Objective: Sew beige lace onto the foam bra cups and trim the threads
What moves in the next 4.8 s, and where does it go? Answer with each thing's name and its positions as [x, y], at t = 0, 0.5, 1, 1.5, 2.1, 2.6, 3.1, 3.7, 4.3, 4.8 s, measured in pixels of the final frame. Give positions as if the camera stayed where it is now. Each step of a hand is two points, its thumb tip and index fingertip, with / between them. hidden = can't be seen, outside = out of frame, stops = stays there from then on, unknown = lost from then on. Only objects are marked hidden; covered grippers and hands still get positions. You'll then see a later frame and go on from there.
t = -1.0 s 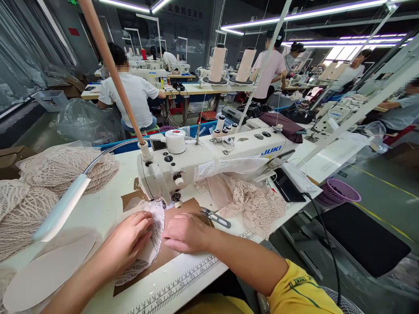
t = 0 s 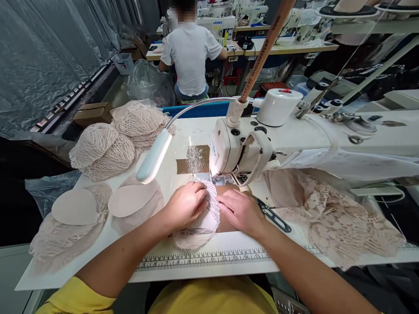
beige lace-covered foam bra cup: [196, 216] [196, 216] [194, 211] [195, 211] [193, 208] [194, 204] [193, 202] [193, 197] [194, 189] [193, 186]
left hand: [207, 202]/[209, 196] [210, 200]/[215, 188] [184, 185]/[180, 187] [196, 198]/[196, 188] [198, 200]/[201, 190] [200, 195]/[201, 189] [200, 193]/[199, 192] unknown
right hand: [220, 202]/[215, 200] [219, 201]/[214, 197] [216, 214]/[213, 212] [213, 226]/[209, 220] [226, 202]/[216, 202] [227, 198]/[216, 192] [222, 203]/[216, 201] [224, 199]/[214, 194] [225, 196]/[215, 187] [223, 201]/[214, 196]

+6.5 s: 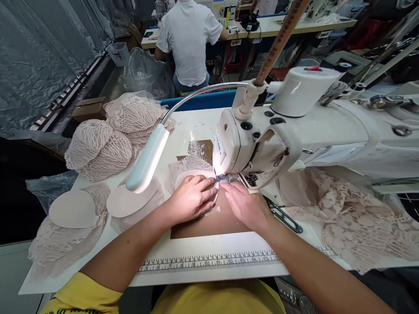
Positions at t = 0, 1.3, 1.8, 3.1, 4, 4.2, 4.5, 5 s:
beige lace-covered foam bra cup: [192, 181] [193, 182] [192, 181] [192, 179] [178, 170] [175, 168] stops
beige lace-covered foam bra cup: [133, 201] [133, 201] [133, 201] [133, 201] [133, 201] [133, 201] [133, 201] [126, 212]
left hand: [215, 202]/[220, 191] [211, 207]/[216, 192] [215, 200]/[213, 199] [213, 198]/[218, 192] [203, 176]/[203, 176] [198, 171]/[198, 171] [186, 178]/[184, 158] [138, 224]/[140, 214]
right hand: [229, 192]/[220, 184] [229, 194]/[220, 185] [222, 195]/[219, 199] [229, 197]/[217, 192] stops

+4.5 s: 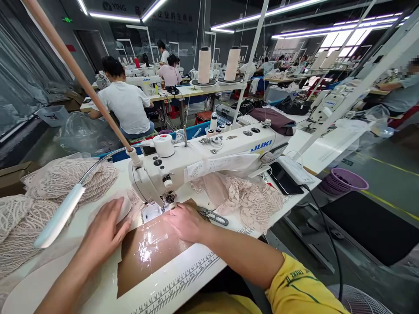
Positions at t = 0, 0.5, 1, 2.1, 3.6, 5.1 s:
beige lace-covered foam bra cup: [38, 283] [45, 293] [131, 280] [150, 257] [146, 239] [130, 233]
left hand: [128, 220]/[124, 202] [69, 302]/[75, 290] [153, 262]/[155, 249] [153, 226]/[154, 223] [158, 228]/[161, 219] [159, 226]/[161, 222]
right hand: [174, 222]/[166, 221] [171, 221]/[164, 221] [171, 219]/[163, 219] [168, 230]/[163, 225] [169, 222]/[165, 213] [171, 221]/[165, 222]

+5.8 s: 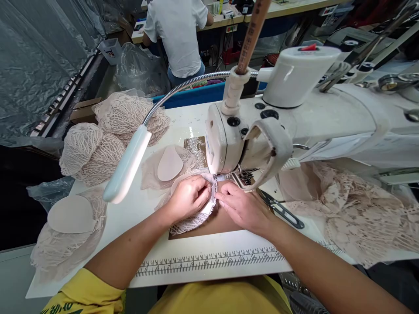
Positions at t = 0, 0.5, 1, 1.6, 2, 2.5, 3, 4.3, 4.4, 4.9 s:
beige lace-covered foam bra cup: [191, 202] [191, 202] [191, 202] [194, 196] [193, 191] [193, 187] [191, 181] stops
left hand: [211, 187]/[207, 195] [215, 198]/[218, 191] [213, 199]/[219, 190] [211, 192]/[217, 184] [209, 190]/[215, 183] [210, 191]/[213, 180] [211, 204]/[212, 191] [197, 201]/[189, 210] [196, 203]/[190, 212] [193, 211]/[196, 211]
right hand: [224, 199]/[217, 199] [228, 194]/[215, 195] [226, 192]/[217, 190] [227, 190]/[217, 187] [227, 191]/[216, 186] [226, 189]/[217, 184] [228, 191]/[217, 184] [221, 210]/[209, 209] [221, 209]/[210, 210] [224, 207]/[210, 206]

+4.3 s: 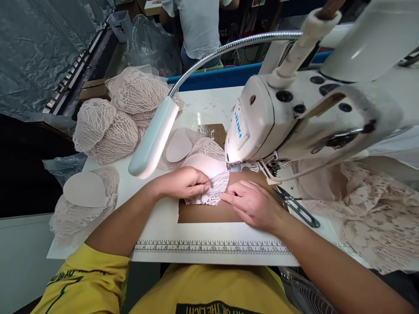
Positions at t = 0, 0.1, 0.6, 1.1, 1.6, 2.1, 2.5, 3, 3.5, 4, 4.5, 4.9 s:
left hand: [210, 189]/[200, 197] [209, 191]/[201, 199] [205, 199]/[207, 198] [205, 190]/[197, 197] [200, 200]/[205, 199] [216, 184]/[224, 181] [217, 185]/[227, 180] [221, 183]/[222, 180] [216, 182]/[222, 179] [221, 183]/[228, 174] [215, 187]/[228, 182] [223, 189]/[218, 187]
right hand: [234, 200]/[220, 198] [234, 200]/[221, 199] [236, 198]/[222, 195] [225, 195]/[219, 189] [225, 202]/[215, 199] [240, 187]/[227, 178] [244, 187]/[228, 180] [245, 188]/[229, 182] [244, 190]/[230, 184] [245, 184]/[230, 176] [246, 194]/[231, 188] [245, 196]/[232, 192]

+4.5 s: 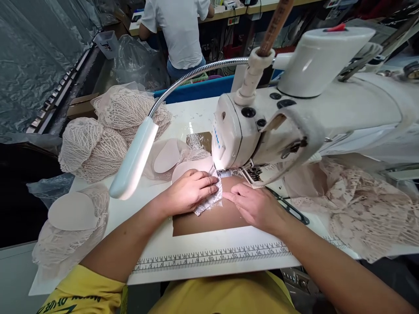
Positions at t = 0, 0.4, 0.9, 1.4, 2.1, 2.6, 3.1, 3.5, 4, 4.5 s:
beige lace-covered foam bra cup: [196, 179] [195, 178] [196, 178] [195, 178] [196, 177] [195, 177] [194, 173] [192, 169] [190, 165] [197, 190]
left hand: [207, 195]/[219, 189] [215, 196]/[211, 194] [213, 194]/[212, 196] [211, 203]/[221, 196] [210, 203]/[221, 197] [212, 194]/[220, 182] [210, 191]/[218, 180] [209, 185]/[218, 179] [206, 182]/[216, 174] [212, 193]/[212, 185]
right hand: [237, 199]/[223, 194] [236, 201]/[224, 198] [232, 203]/[221, 199] [234, 207]/[222, 204] [236, 203]/[222, 199] [233, 202]/[223, 203] [233, 195]/[221, 192] [233, 188]/[219, 179] stops

